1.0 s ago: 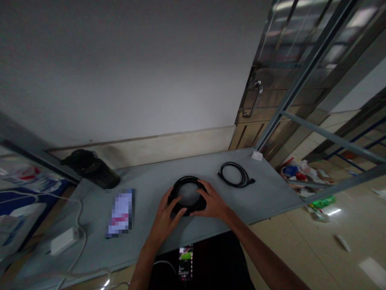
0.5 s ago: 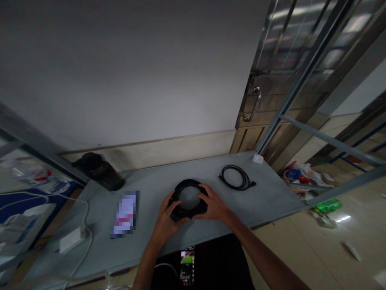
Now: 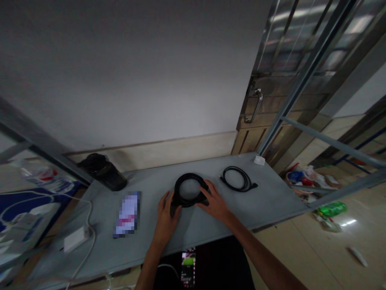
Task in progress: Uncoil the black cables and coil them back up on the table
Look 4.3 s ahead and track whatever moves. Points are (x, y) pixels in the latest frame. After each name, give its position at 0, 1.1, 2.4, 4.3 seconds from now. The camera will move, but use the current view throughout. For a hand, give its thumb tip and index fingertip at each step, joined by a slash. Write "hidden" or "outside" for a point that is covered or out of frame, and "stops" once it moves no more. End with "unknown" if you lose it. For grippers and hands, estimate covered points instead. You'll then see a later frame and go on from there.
thin black cable: (237, 179) (238, 181) (199, 241) (202, 233)
left hand: (179, 205)/(174, 192) (173, 204)/(170, 198) (186, 264)/(187, 261) (110, 277)/(112, 260)
right hand: (196, 205)/(198, 187) (218, 187)/(222, 176) (208, 269)/(201, 252) (298, 235)/(284, 234)

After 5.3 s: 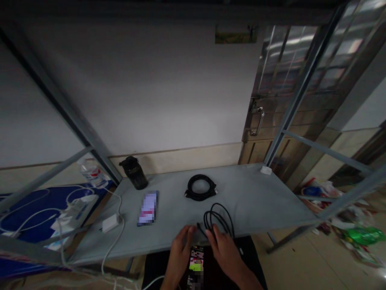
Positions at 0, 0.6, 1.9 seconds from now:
thin black cable: (218, 222) (203, 181) (200, 187)
left hand: (191, 230)/(194, 228) (187, 218)/(186, 214) (189, 219)/(190, 214)
right hand: (205, 236)/(206, 227) (195, 189)/(199, 187) (197, 194)/(199, 197)

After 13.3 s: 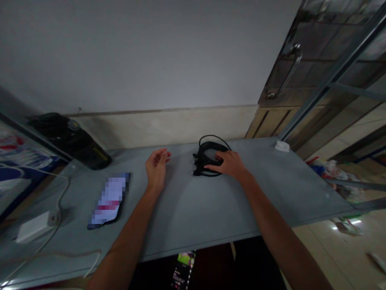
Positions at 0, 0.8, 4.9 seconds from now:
thick black coiled cable: (210, 160) (220, 154) (231, 154)
thin black cable: (213, 152) (222, 148) (181, 186)
right hand: (205, 167)/(216, 161) (213, 151)/(223, 144) (175, 195)/(183, 186)

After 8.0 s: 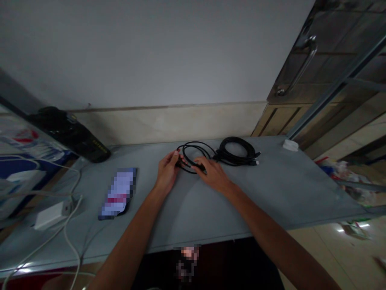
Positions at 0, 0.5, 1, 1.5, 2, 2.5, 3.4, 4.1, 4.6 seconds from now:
thin black cable: (196, 157) (196, 155) (196, 153) (209, 148) (225, 162) (236, 173) (228, 160) (178, 162) (178, 163)
left hand: (180, 151)/(182, 152) (174, 148)/(174, 150) (154, 144)/(156, 149) (149, 144)/(153, 150) (142, 144)/(148, 151) (142, 145)/(148, 151) (141, 145)/(148, 151) (146, 145)/(153, 151) (161, 146)/(161, 151)
right hand: (193, 168)/(193, 161) (198, 162)/(197, 154) (213, 152)/(207, 150) (234, 148)/(240, 153) (301, 151)/(302, 138) (333, 153)/(330, 150) outside (202, 146)/(201, 147) (173, 181)/(175, 179)

